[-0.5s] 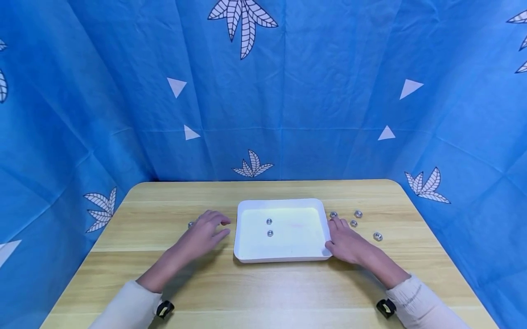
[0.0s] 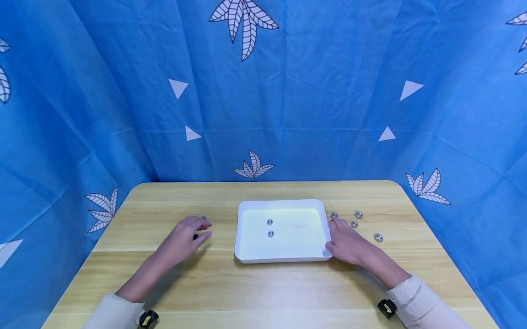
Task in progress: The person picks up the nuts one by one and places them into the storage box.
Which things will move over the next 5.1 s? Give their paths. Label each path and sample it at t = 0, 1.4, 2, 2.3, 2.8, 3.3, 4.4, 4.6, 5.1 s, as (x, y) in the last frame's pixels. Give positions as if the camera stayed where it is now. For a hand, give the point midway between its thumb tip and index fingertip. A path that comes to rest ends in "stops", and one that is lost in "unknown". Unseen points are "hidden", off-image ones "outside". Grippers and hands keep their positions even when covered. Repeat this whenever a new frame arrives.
black hex nut: (195, 237) (195, 238) (194, 237) (194, 235) (207, 228) (228, 225) (254, 225) (257, 225) (263, 230)
left hand: (207, 231) (192, 237) (192, 239) (191, 238) (205, 232) (225, 228) (252, 228) (255, 228) (260, 230)

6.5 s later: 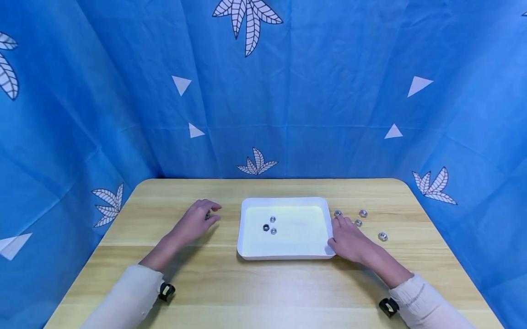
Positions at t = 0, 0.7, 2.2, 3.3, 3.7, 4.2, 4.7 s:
silver hex nut: (196, 222) (196, 222) (195, 221) (222, 206) (234, 208) (249, 215) (257, 222)
left hand: (216, 213) (195, 218) (193, 222) (219, 209) (232, 210) (247, 217) (255, 224)

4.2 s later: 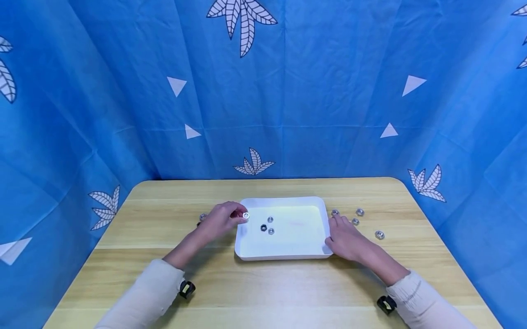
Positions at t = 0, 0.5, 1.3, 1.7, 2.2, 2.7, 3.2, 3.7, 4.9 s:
silver hex nut: (245, 216) (254, 222) (263, 233) (265, 236) stops
left hand: (244, 218) (252, 225) (261, 234) (263, 238) (265, 240) (264, 241) (264, 237) (254, 228) (217, 225)

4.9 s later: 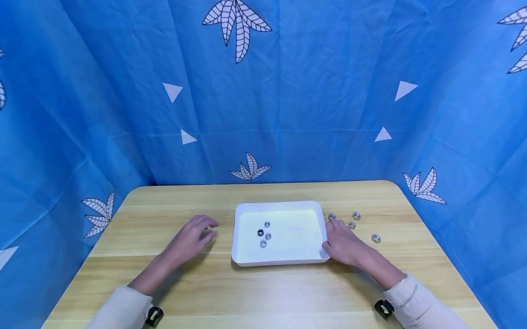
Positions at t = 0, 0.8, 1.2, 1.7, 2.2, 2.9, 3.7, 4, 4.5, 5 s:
black hex nut: (196, 231) (196, 231) (196, 231) (195, 231) (195, 231) (196, 231) (207, 229) (215, 228) (225, 226) (236, 227)
left hand: (214, 230) (201, 230) (192, 231) (191, 232) (193, 233) (193, 232) (204, 231) (211, 230) (222, 228) (233, 229)

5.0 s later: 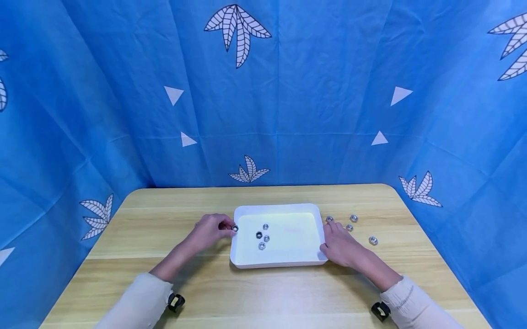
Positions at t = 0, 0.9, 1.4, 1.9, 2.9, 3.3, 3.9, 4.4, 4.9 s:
black hex nut: (235, 228) (251, 232) (256, 239) stops
left hand: (232, 231) (249, 235) (253, 241) (253, 244) (254, 241) (246, 229) (225, 219) (212, 219) (201, 221)

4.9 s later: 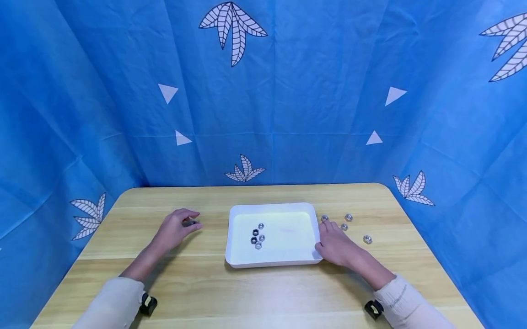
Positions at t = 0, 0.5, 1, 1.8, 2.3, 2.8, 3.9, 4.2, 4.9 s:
silver hex nut: (193, 224) (193, 224) (193, 224) (193, 222) (193, 220) (197, 213) (230, 208) (237, 209) (256, 216)
left hand: (196, 221) (191, 224) (190, 224) (191, 224) (191, 223) (193, 215) (227, 209) (235, 210) (254, 218)

